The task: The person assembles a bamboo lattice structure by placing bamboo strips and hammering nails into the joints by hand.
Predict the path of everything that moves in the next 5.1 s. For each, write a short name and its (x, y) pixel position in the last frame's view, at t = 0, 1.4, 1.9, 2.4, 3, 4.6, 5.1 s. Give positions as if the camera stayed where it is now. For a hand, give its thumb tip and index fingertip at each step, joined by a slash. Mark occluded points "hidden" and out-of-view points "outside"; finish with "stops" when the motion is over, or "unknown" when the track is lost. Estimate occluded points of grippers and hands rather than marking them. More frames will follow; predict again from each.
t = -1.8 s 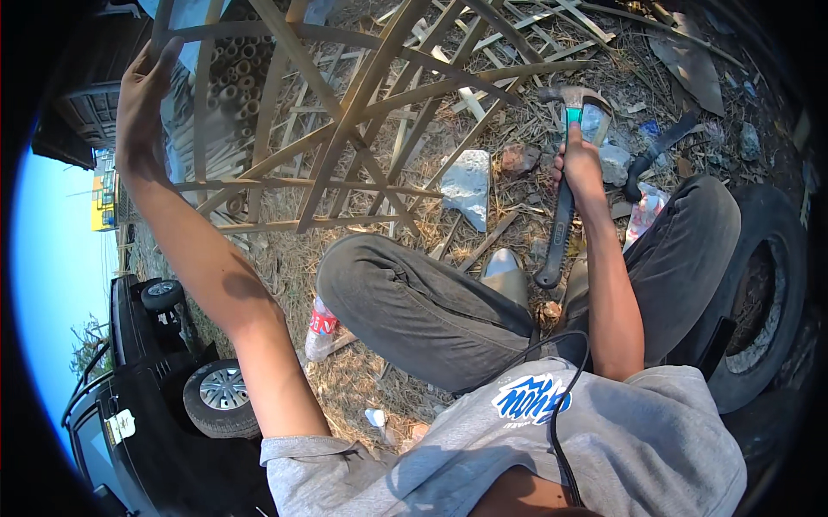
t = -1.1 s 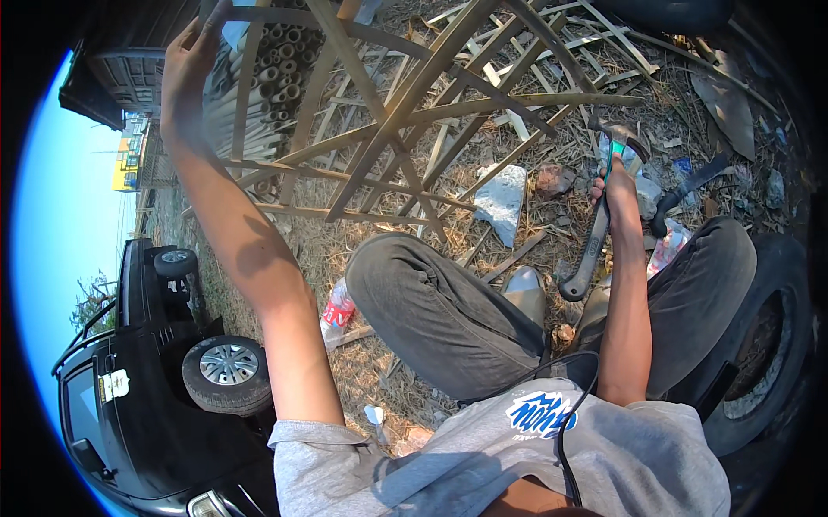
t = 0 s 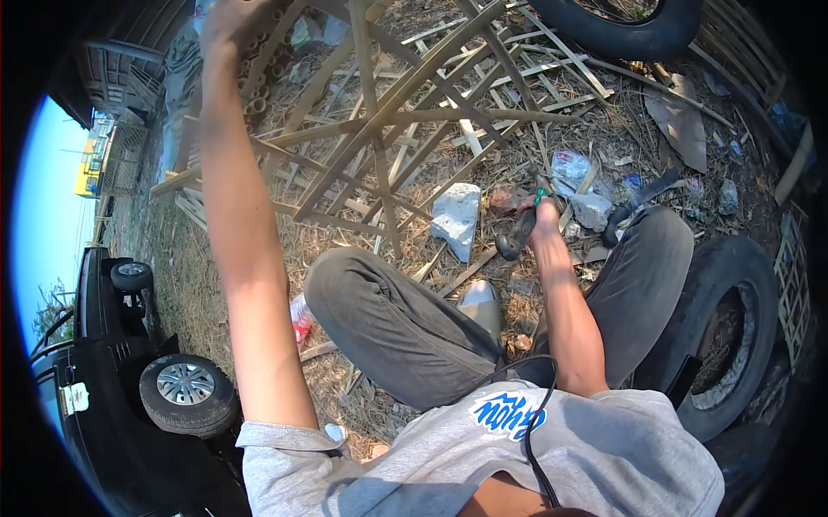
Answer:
bamboo lattice panel with crossed strips: (373, 123) (345, 133) (359, 135) (353, 139) (349, 146) (383, 117) (389, 115)
claw hammer with green and black handle: (533, 211) (515, 194) (491, 151) (471, 150) (443, 168) (465, 212) (472, 214)
left hand: outside/(254, 4) (254, 7)/(231, 33) outside/(251, 5) outside/(233, 18) outside/(226, 22) (337, 95)/(323, 84) (452, 200)/(430, 170)
right hand: (535, 190)/(526, 194) (548, 170)/(527, 184) (531, 138)/(513, 166) (508, 139)/(495, 171) (495, 157)/(480, 188) (460, 204)/(473, 184) (462, 216)/(482, 198)

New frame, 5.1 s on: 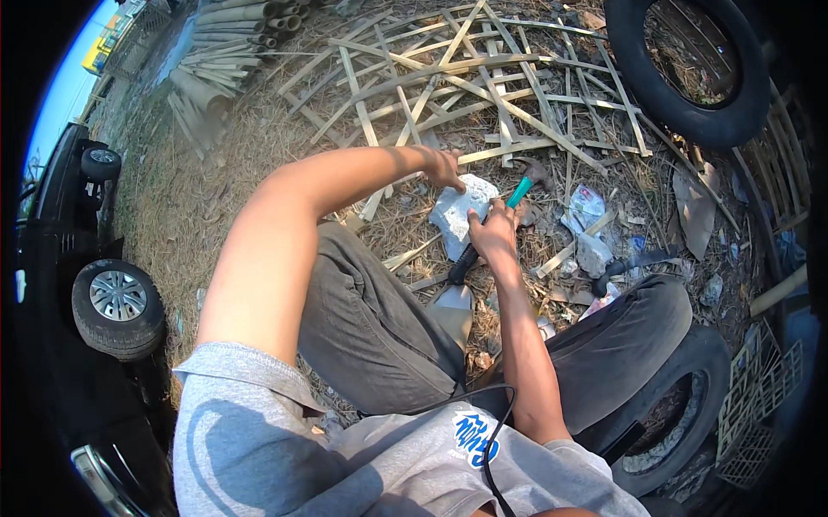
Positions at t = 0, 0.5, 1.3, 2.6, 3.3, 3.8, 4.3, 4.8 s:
bamboo lattice panel with crossed strips: (437, 80) (459, 80) (468, 108) (490, 45) (631, 36) (615, 83) (614, 91) (614, 91)
left hand: (467, 192)/(454, 152) (539, 137)/(505, 146) (472, 90)/(433, 63) (517, 37)/(469, 31) (642, 51)/(598, 38) (621, 115)/(594, 113) (603, 63)/(570, 66) (583, 21)/(562, 44)
right hand: (474, 213)/(498, 202) (528, 179)/(511, 184) (487, 193)/(504, 190) (566, 166)/(583, 172) (673, 50)/(683, 90) (685, 82)/(679, 117) (694, 92)/(679, 118) (693, 88)/(680, 112)

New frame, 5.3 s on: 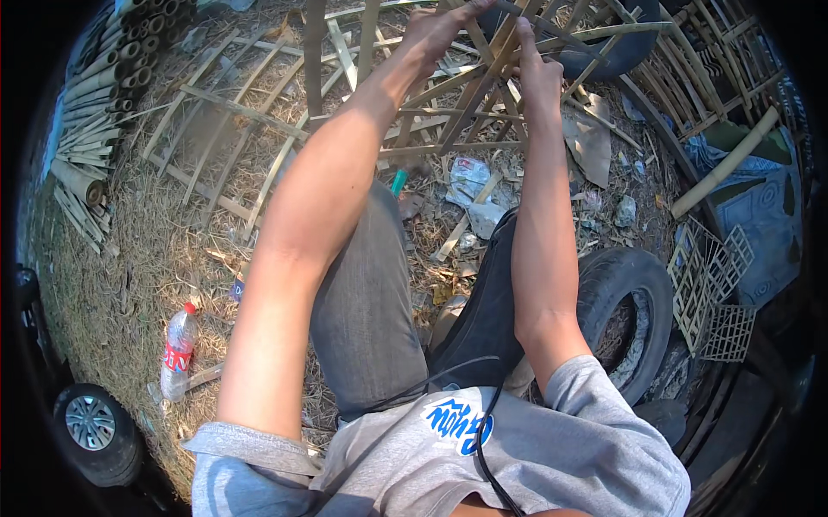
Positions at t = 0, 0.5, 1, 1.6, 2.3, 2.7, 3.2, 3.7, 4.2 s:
bamboo lattice panel with crossed strips: (489, 67) (454, 104) (412, 166) (405, 180) (410, 158) (409, 156) (419, 145) (413, 150) (408, 149)
left hand: outside/(478, 15) outside (426, 12)/(420, 34) (401, 85)/(397, 97) (397, 88)/(386, 101) (397, 90)/(368, 112) (403, 94)/(378, 107) (397, 95)/(370, 112) (396, 93)/(380, 112)
right hand: (519, 29)/(533, 56) (518, 7)/(508, 36) (470, 45)/(453, 60) (442, 81)/(429, 84) (436, 87)/(431, 103) (430, 86)/(423, 103) (438, 85)/(432, 108) (432, 88)/(426, 121) (431, 89)/(429, 106)

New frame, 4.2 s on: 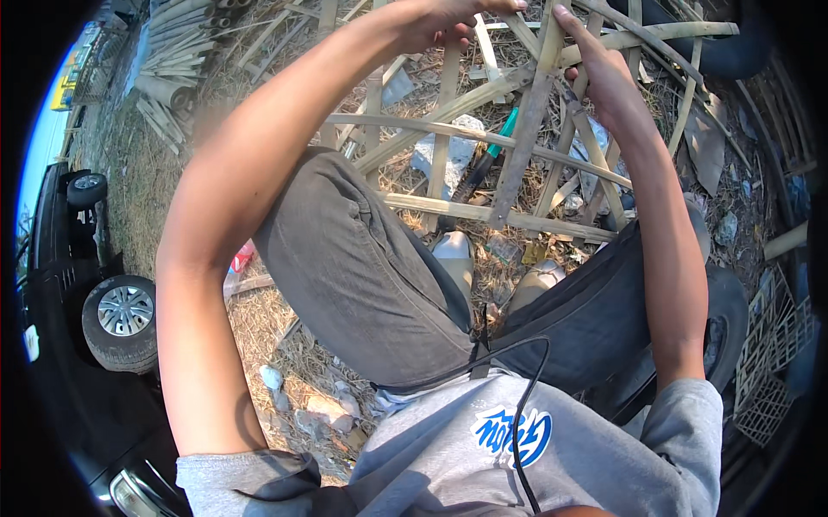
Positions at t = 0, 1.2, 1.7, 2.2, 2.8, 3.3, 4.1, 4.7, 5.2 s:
bamboo lattice panel with crossed strips: (533, 78) (537, 73) (541, 68) (537, 72) (547, 61) (543, 71) (544, 73) (540, 76) (549, 77)
left hand: (527, 9)/(506, 32) outside/(497, 14) outside/(496, 12) outside/(495, 16) (520, 2)/(506, 20) outside/(483, 18) outside/(507, 26) (520, 3)/(497, 28) (526, 20)/(500, 30)
right hand: (563, 19)/(558, 43) (582, 14)/(560, 43) (580, 15)/(568, 39) (582, 15)/(568, 40) (595, 14)/(581, 41) (580, 31)/(573, 50) (580, 30)/(572, 51) (580, 35)/(569, 52) (592, 22)/(570, 37)

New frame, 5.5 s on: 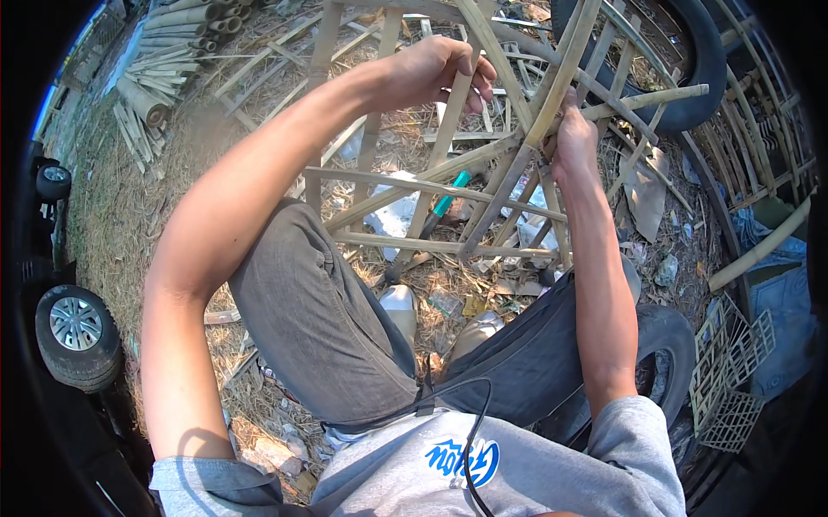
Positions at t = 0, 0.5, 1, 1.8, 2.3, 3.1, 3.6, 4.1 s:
bamboo lattice panel with crossed strips: (520, 137) (519, 124) (514, 128) (505, 130) (505, 138) (498, 144) (494, 147) (495, 153)
left hand: (486, 63)/(491, 84) outside/(516, 21) outside/(524, 42) (484, 13)/(505, 56) (476, 3)/(511, 57) (485, 30)/(492, 74) (482, 54)/(458, 124) (484, 56)/(458, 126)
right hand: (566, 89)/(542, 103) (573, 81)/(542, 93) (565, 80)/(535, 95) (553, 79)/(523, 94) (553, 83)/(530, 100) (544, 93)/(523, 101) (539, 96)/(524, 108) (541, 96)/(524, 114)

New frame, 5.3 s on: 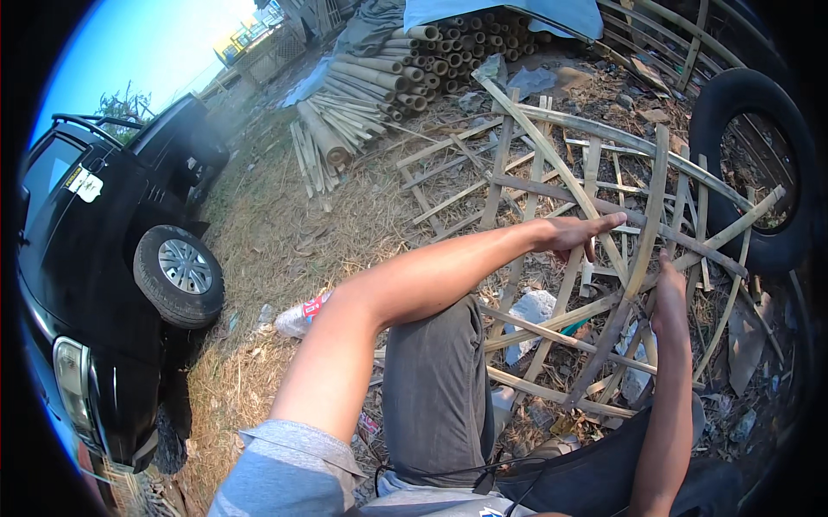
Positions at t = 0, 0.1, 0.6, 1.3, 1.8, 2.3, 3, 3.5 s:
left hand: (623, 218)/(594, 239) (625, 219)/(598, 232) (623, 222)/(596, 236) (617, 230)/(596, 260) (618, 224)/(594, 256) stops

